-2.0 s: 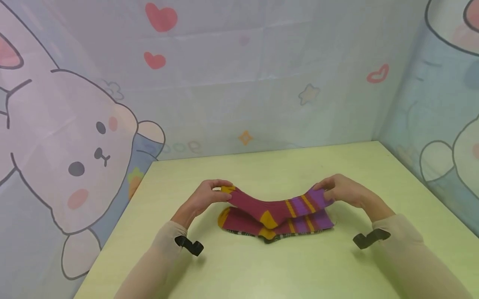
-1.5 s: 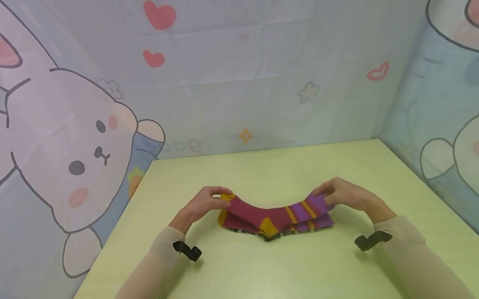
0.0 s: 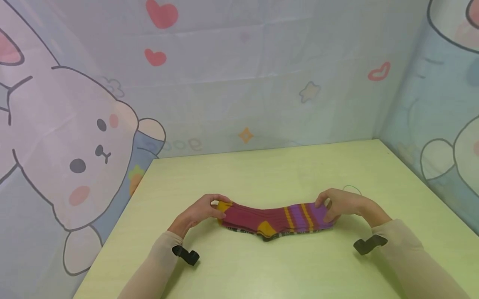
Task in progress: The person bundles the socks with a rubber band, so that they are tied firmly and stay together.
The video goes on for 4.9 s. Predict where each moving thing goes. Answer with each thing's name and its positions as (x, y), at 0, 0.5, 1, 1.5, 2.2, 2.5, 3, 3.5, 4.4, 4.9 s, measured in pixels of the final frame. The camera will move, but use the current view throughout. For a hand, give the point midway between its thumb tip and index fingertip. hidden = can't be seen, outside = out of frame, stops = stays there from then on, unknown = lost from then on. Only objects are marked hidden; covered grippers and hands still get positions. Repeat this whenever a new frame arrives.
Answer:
left hand: (228, 206) (229, 209) (228, 206) (226, 210) (226, 212) (226, 212) (226, 212) (230, 209) (279, 204) (303, 214)
right hand: (313, 211) (312, 211) (312, 211) (312, 211) (312, 210) (312, 210) (313, 209) (309, 205) (321, 196) (331, 190)

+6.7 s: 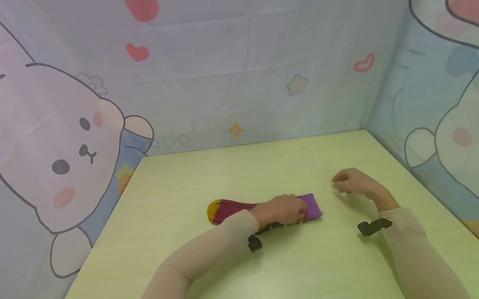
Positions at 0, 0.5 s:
left hand: (296, 213) (307, 203)

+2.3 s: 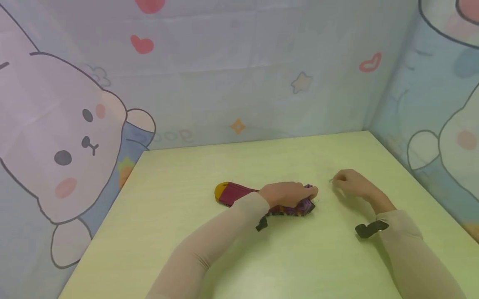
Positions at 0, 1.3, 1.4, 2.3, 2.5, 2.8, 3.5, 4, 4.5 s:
thin rubber band: (336, 183) (336, 187) (336, 188) (328, 184) (328, 181) (336, 168) (347, 202) (335, 190) (336, 174)
right hand: (325, 180) (323, 179) (323, 180) (324, 169) (323, 168) (326, 164) (337, 191) (330, 181) (327, 165)

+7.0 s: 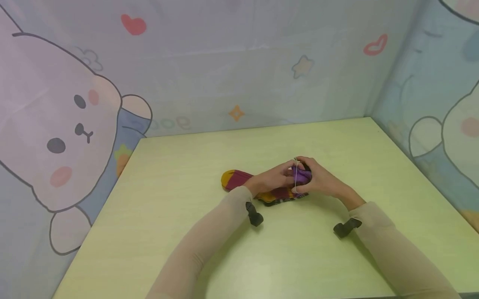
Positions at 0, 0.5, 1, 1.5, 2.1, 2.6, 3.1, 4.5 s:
thin rubber band: (296, 176) (297, 179) (294, 179) (296, 183) (298, 183) (296, 181) (300, 176) (307, 176)
left hand: (295, 174) (291, 165) (291, 168) (289, 174) (288, 177) (288, 176) (291, 177) (301, 175)
right hand: (290, 171) (291, 173) (291, 175) (292, 175) (292, 176) (292, 173) (298, 168) (306, 155)

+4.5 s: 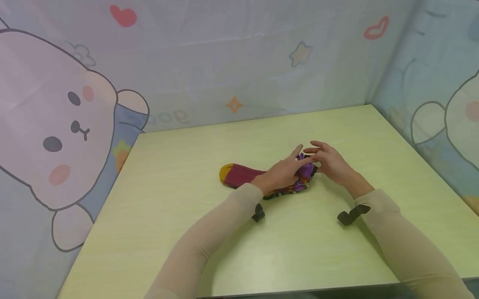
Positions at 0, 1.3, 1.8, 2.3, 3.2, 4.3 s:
thin rubber band: (307, 168) (309, 177) (322, 176) (327, 171) (324, 168) (307, 165)
left hand: (301, 167) (298, 171) (298, 171) (297, 176) stops
right hand: (305, 146) (302, 180) (331, 179) (338, 156) (329, 153) (294, 164)

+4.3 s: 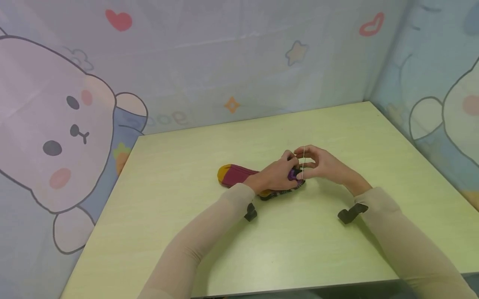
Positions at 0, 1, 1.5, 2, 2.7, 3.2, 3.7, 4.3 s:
thin rubber band: (304, 164) (302, 166) (301, 171) stops
left hand: (293, 174) (291, 155) (296, 156) (292, 159) (294, 163) (294, 163) (294, 173) (287, 179)
right hand: (292, 162) (292, 163) (292, 171) (296, 171) (297, 174) (299, 173) (298, 170) (300, 166)

